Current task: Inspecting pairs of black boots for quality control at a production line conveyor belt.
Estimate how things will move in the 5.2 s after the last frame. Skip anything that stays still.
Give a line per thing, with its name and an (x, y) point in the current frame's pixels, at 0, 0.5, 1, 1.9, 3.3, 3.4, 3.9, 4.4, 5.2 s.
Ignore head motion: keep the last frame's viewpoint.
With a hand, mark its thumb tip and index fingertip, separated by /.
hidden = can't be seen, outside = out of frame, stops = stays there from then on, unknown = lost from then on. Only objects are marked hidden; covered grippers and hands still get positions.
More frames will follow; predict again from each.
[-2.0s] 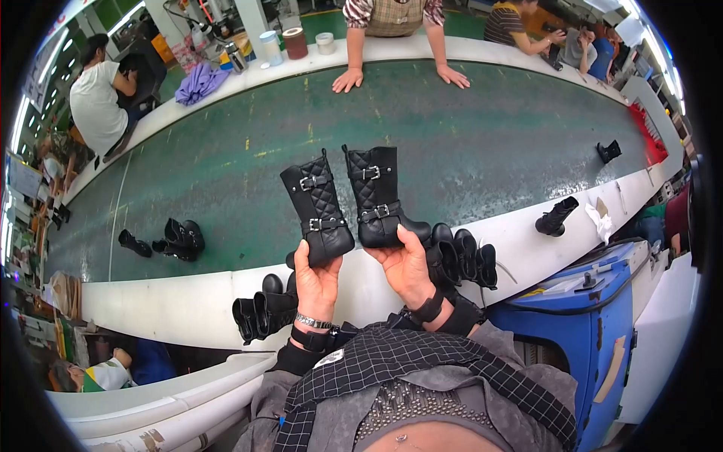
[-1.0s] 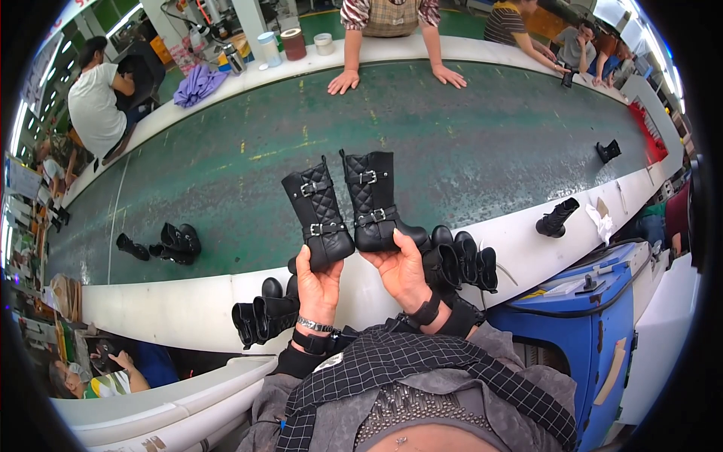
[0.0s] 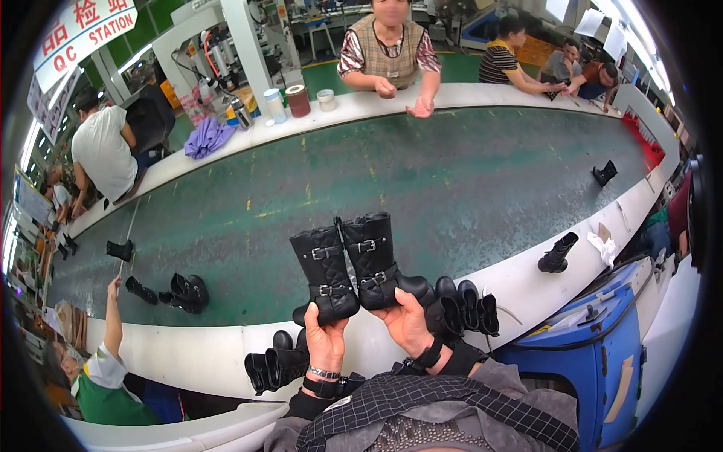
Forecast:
black quilted buckle boot: (327, 275) (330, 274) (314, 339) (310, 345) (345, 299) (351, 297) (346, 300) (363, 307) (358, 300)
black quilted buckle boot: (376, 264) (377, 265) (426, 333) (430, 326) (362, 313) (366, 313) (360, 324) (377, 326) (377, 316)
left hand: (309, 303)/(322, 296) (312, 301)/(324, 296) (313, 299)/(357, 299) (328, 301)/(360, 320) (330, 299)/(335, 294) (341, 300)/(337, 290) (337, 313)/(338, 296) (363, 314)/(347, 321) (352, 303)/(346, 301)
right hand: (397, 289)/(381, 280) (402, 287)/(382, 282) (408, 282)/(372, 300) (413, 303)/(380, 319) (378, 308)/(366, 309) (379, 309)/(368, 310) (376, 318)/(364, 320) stops

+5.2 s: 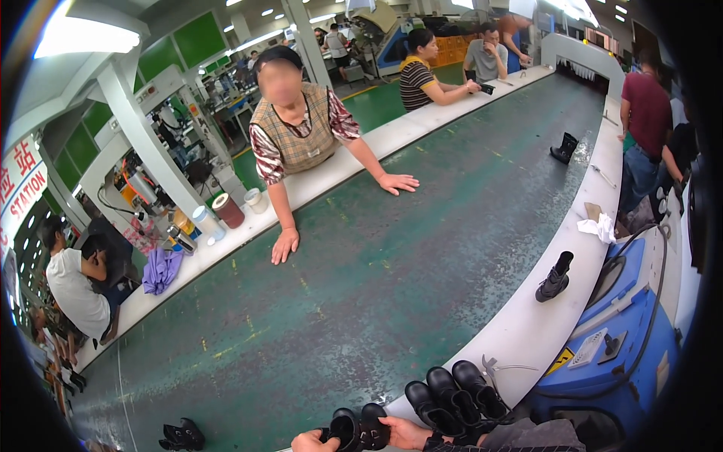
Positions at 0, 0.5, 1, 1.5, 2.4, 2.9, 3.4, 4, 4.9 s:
black quilted buckle boot: (340, 431) (290, 400) (268, 411) stops
black quilted buckle boot: (372, 427) (312, 392) (294, 399) stops
black leather boot: hidden hidden hidden hidden (462, 451) (464, 433) (451, 434) (382, 451) (397, 444)
left hand: (333, 436)/(329, 432) (296, 412)/(279, 404) (302, 414)/(268, 406) (312, 418)/(292, 409) (345, 430)/(343, 426) (383, 438)/(379, 430) (428, 449)/(422, 438) outside/(349, 441) outside/(385, 418)
right hand: (381, 420)/(370, 425) (381, 421)/(371, 427) (383, 421)/(374, 428) (378, 429)/(370, 436) (481, 421)/(480, 415) (491, 438)/(497, 415) (472, 450)/(484, 432) outside/(430, 451) outside/(386, 438)

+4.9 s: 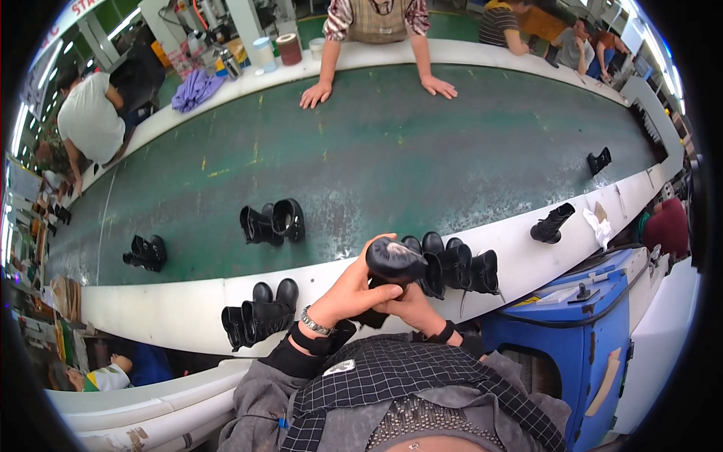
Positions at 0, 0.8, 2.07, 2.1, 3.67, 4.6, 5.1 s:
black leather boot: (391, 275) (406, 290) (469, 336) (468, 341) outside outside outside
left hand: (401, 292)/(394, 236) (409, 285)/(388, 252) (458, 330)/(470, 294) (456, 334)/(471, 300) (446, 363)/(450, 359) (438, 387)/(438, 382) (443, 373)/(445, 369)
right hand: (376, 305)/(373, 277) (421, 303)/(398, 306) (447, 365)/(440, 330) (447, 369)/(442, 335) unknown

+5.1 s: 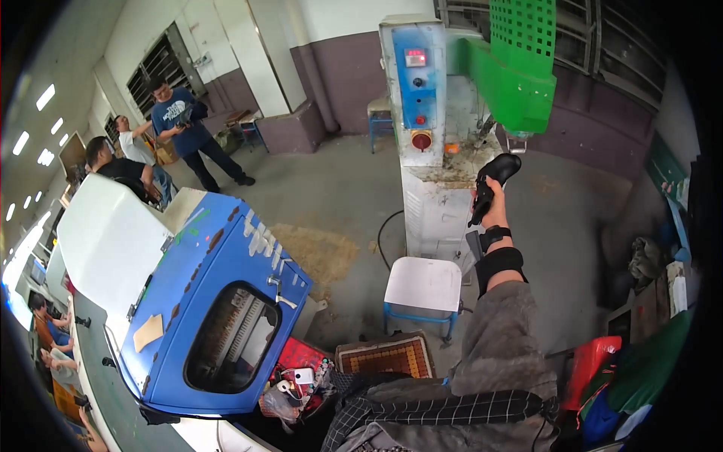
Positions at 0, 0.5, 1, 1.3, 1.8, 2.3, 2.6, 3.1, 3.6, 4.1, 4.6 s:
left hand: outside outside outside outside outside outside outside outside (275, 446)/(275, 444) stops
right hand: (489, 176)/(482, 182) (491, 172)/(484, 179) (488, 175)/(485, 177) (486, 175)/(484, 181) (485, 176)/(484, 179) (486, 178)/(487, 181) (485, 179)/(485, 184) (487, 180)/(487, 183) (387, 222)/(372, 213) (382, 229)/(369, 220) (384, 233)/(373, 222)

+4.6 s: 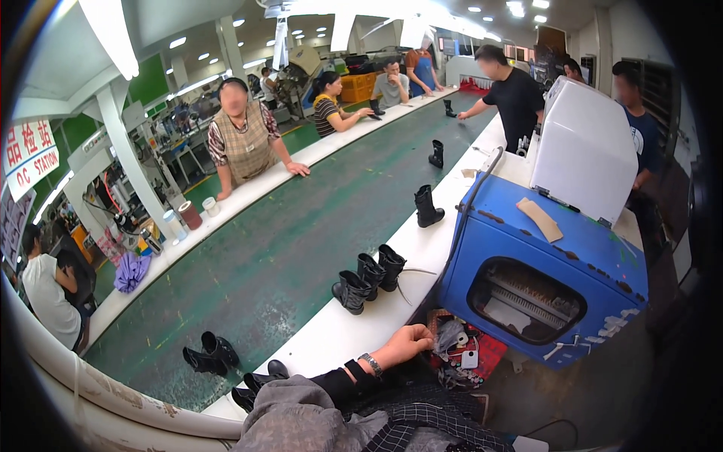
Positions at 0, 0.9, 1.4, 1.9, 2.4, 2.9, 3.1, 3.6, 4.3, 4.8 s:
black leather boot: hidden hidden hidden hidden (478, 324) (368, 354) (356, 352) (337, 390) (346, 378) (368, 387)
left hand: (431, 343)/(432, 342) (432, 343)/(433, 342) (432, 345)/(433, 344) (434, 352)/(434, 349) (422, 321)/(427, 312) (358, 341)/(361, 344) (346, 342)/(354, 346) (339, 384)/(354, 385) (369, 381)/(351, 380) (387, 389)/(364, 393)
right hand: (601, 442)/(608, 429) (596, 444)/(604, 433) (594, 447)/(604, 435) (599, 444)/(611, 430) (476, 343)/(465, 337) (372, 354)/(366, 367) (361, 352)/(364, 363) (349, 383)/(332, 367) (352, 377)/(341, 368) (361, 376)/(347, 374)

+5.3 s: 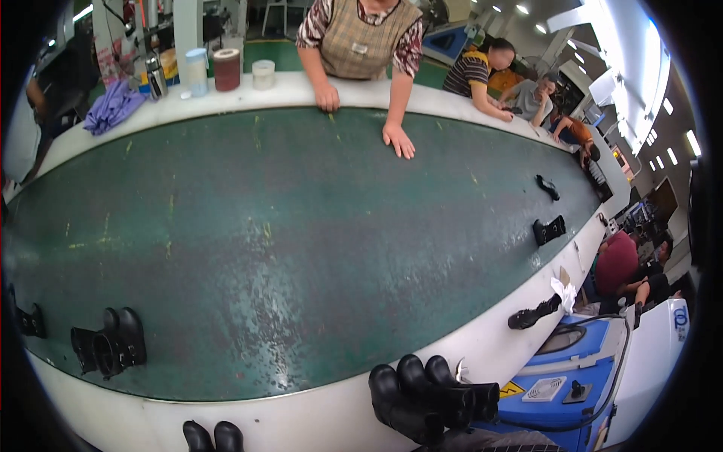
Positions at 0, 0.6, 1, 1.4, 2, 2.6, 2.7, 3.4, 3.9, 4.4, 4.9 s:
left hand: outside/(318, 440) outside outside outside outside outside outside outside outside outside outside

